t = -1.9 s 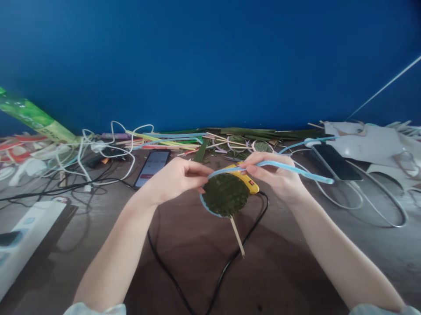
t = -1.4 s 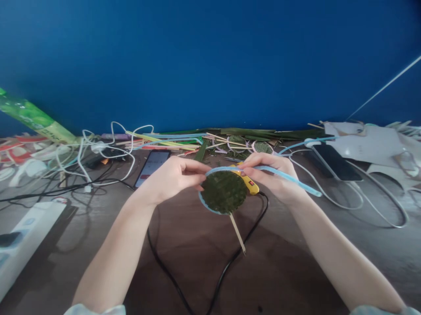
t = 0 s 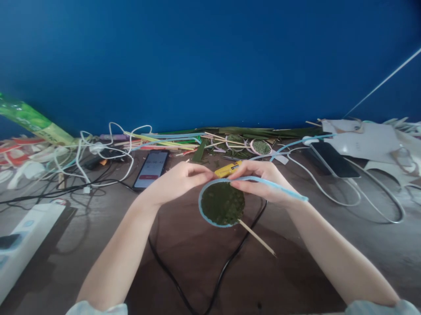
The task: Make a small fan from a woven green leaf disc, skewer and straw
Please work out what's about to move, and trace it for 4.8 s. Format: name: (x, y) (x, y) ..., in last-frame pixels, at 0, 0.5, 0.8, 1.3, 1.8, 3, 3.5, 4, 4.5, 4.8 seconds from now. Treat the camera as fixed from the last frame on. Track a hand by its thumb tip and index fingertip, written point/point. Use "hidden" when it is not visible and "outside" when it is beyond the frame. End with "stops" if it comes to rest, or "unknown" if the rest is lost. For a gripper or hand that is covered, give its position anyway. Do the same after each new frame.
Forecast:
woven green leaf fan with skewer handle: (222, 203) (230, 216) (231, 217) (222, 209) (211, 203) (210, 195) (212, 201) stops
light blue straw strip: (239, 179) (240, 185) (239, 185) (232, 176) (221, 169) (219, 161) (224, 166) stops
yellow hot glue gun: (229, 170) (229, 170) (229, 170) (229, 170) (239, 174) (265, 156) (256, 162) stops
left hand: (214, 176)/(216, 181) (222, 196)/(220, 200) (221, 199)/(219, 204) (212, 195)/(210, 199) (202, 189)/(201, 193) (200, 183)/(196, 189) (203, 188)/(197, 194) (205, 189)/(200, 195) stops
right hand: (230, 184)/(231, 183) (229, 194)/(228, 194) (228, 194)/(226, 196) (238, 180)/(231, 176) (244, 184)/(245, 182) (268, 169)/(258, 173) (257, 175)/(260, 187) (256, 177)/(254, 183) (258, 177)/(255, 182) (258, 176)/(258, 182)

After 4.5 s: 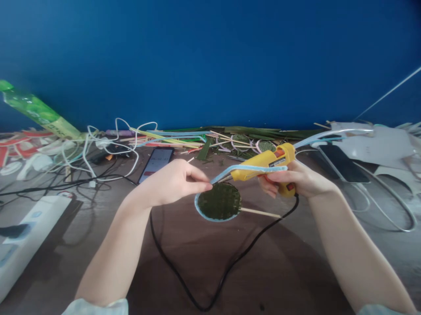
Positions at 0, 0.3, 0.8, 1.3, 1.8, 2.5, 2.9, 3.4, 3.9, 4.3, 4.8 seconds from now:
light blue straw strip: (232, 167) (232, 167) (233, 167) (232, 168) (232, 167) (231, 165) (231, 164) (226, 160) (229, 163) (232, 163) (238, 169)
yellow hot glue gun: (268, 164) (269, 164) (271, 164) (273, 164) (276, 163) (281, 162) (281, 162) (276, 158) (241, 167) (238, 166) (235, 167)
right hand: (267, 177)/(264, 182) (267, 177)/(266, 182) (270, 176)/(277, 186) (272, 177)/(278, 185) (274, 177)/(284, 186) (281, 176)/(282, 182) (281, 175)/(279, 181) (274, 170)/(269, 175) (242, 171)/(234, 171) (238, 172)/(238, 176) (243, 173)/(237, 157)

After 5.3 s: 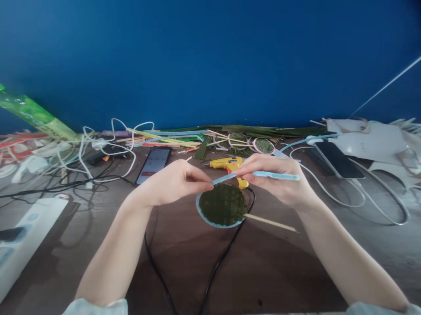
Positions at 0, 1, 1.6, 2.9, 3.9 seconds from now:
woven green leaf fan with skewer handle: (221, 206) (220, 199) (218, 192) (219, 202) (224, 218)
light blue straw strip: (235, 175) (238, 177) (237, 173) (229, 183) (228, 197)
left hand: (213, 188)/(210, 194) (212, 181)/(211, 189) (210, 174)/(207, 184) (217, 184)/(217, 188) (220, 202)/(216, 208)
right hand: (244, 179)/(236, 177) (255, 183)/(254, 183) (253, 181)/(246, 183) (247, 188)/(232, 187) (245, 197)/(230, 200)

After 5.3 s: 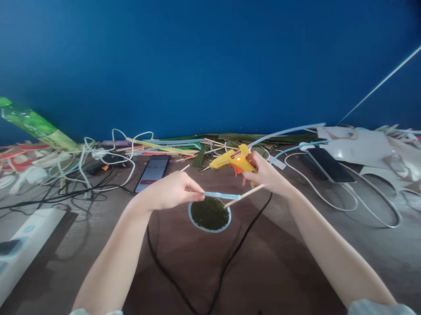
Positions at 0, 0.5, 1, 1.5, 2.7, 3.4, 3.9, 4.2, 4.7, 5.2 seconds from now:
yellow hot glue gun: (236, 160) (246, 156) (255, 164) (252, 167) (252, 169) (255, 169) (257, 169) (257, 169) (260, 169) (263, 170)
left hand: (207, 199)/(198, 207) (205, 196)/(198, 202) (204, 198)/(200, 202) (203, 201)/(207, 204) stops
right hand: (242, 175)/(242, 165) (248, 169)/(245, 156) (268, 171)/(255, 169) (265, 174)/(254, 176) (266, 176)/(252, 180) (269, 176)/(254, 182) (272, 176)/(257, 181) (271, 176)/(255, 182) (276, 177)/(260, 182) (278, 178)/(267, 185)

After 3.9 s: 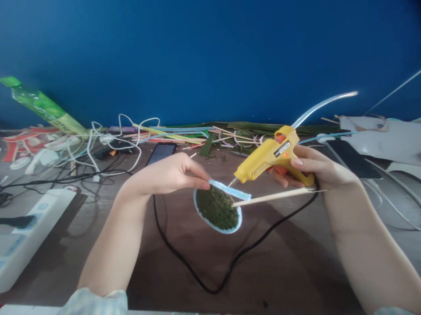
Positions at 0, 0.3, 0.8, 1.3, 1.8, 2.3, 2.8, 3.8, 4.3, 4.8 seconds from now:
woven green leaf fan with skewer handle: (217, 208) (217, 208) (217, 207) (217, 207) (217, 207) (217, 206) (220, 205) (230, 214) (229, 199) (226, 190)
light blue straw strip: (228, 190) (228, 190) (228, 190) (228, 189) (227, 189) (227, 186) (230, 184) (242, 191) (234, 172) (232, 169)
yellow hot glue gun: (274, 154) (274, 154) (277, 155) (280, 156) (281, 158) (256, 158) (235, 166) (256, 183) stops
left hand: (210, 188)/(213, 191) (211, 188)/(213, 192) (211, 188)/(213, 193) (210, 187)/(212, 192) (210, 187)/(213, 190) (209, 186)/(211, 190) (214, 186)/(213, 190) (223, 192)/(220, 198) (220, 182)/(218, 187) (217, 175)/(217, 177)
right hand: (292, 162)/(272, 169) (291, 162)/(270, 169) (297, 163)/(275, 170) (299, 164)/(284, 173) (299, 167)/(283, 176) (264, 159)/(257, 163) (238, 169)/(245, 174) (256, 191)/(239, 185) (254, 173)/(253, 172) (248, 170)/(248, 168)

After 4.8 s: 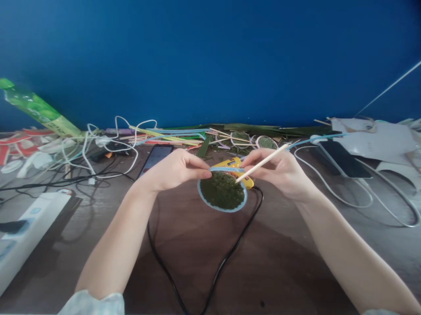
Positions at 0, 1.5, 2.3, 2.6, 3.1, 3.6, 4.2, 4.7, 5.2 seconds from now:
woven green leaf fan with skewer handle: (222, 191) (221, 179) (225, 175) (226, 184) (225, 194) (227, 196) (229, 194) (227, 182) (225, 174)
light blue straw strip: (228, 170) (224, 160) (226, 155) (225, 164) (232, 176) (232, 177) (230, 178) (228, 171) (222, 166)
yellow hot glue gun: (230, 165) (230, 165) (230, 165) (230, 165) (230, 165) (230, 165) (230, 165) (235, 166) (239, 162)
left hand: (212, 176)/(213, 178) (211, 165)/(210, 172) (213, 163)/(210, 173) (215, 167)/(217, 172) (224, 175)/(224, 177) (227, 182)/(227, 181) (226, 185)/(228, 187) (217, 175)/(218, 176) (210, 169)/(214, 169)
right hand: (243, 171)/(243, 169) (243, 169)/(238, 172) (242, 166)/(237, 162) (240, 171)/(234, 170) (236, 180)/(227, 177) (235, 182)/(230, 180) (234, 184)/(227, 175) (242, 177)/(249, 174) (243, 174)/(243, 168)

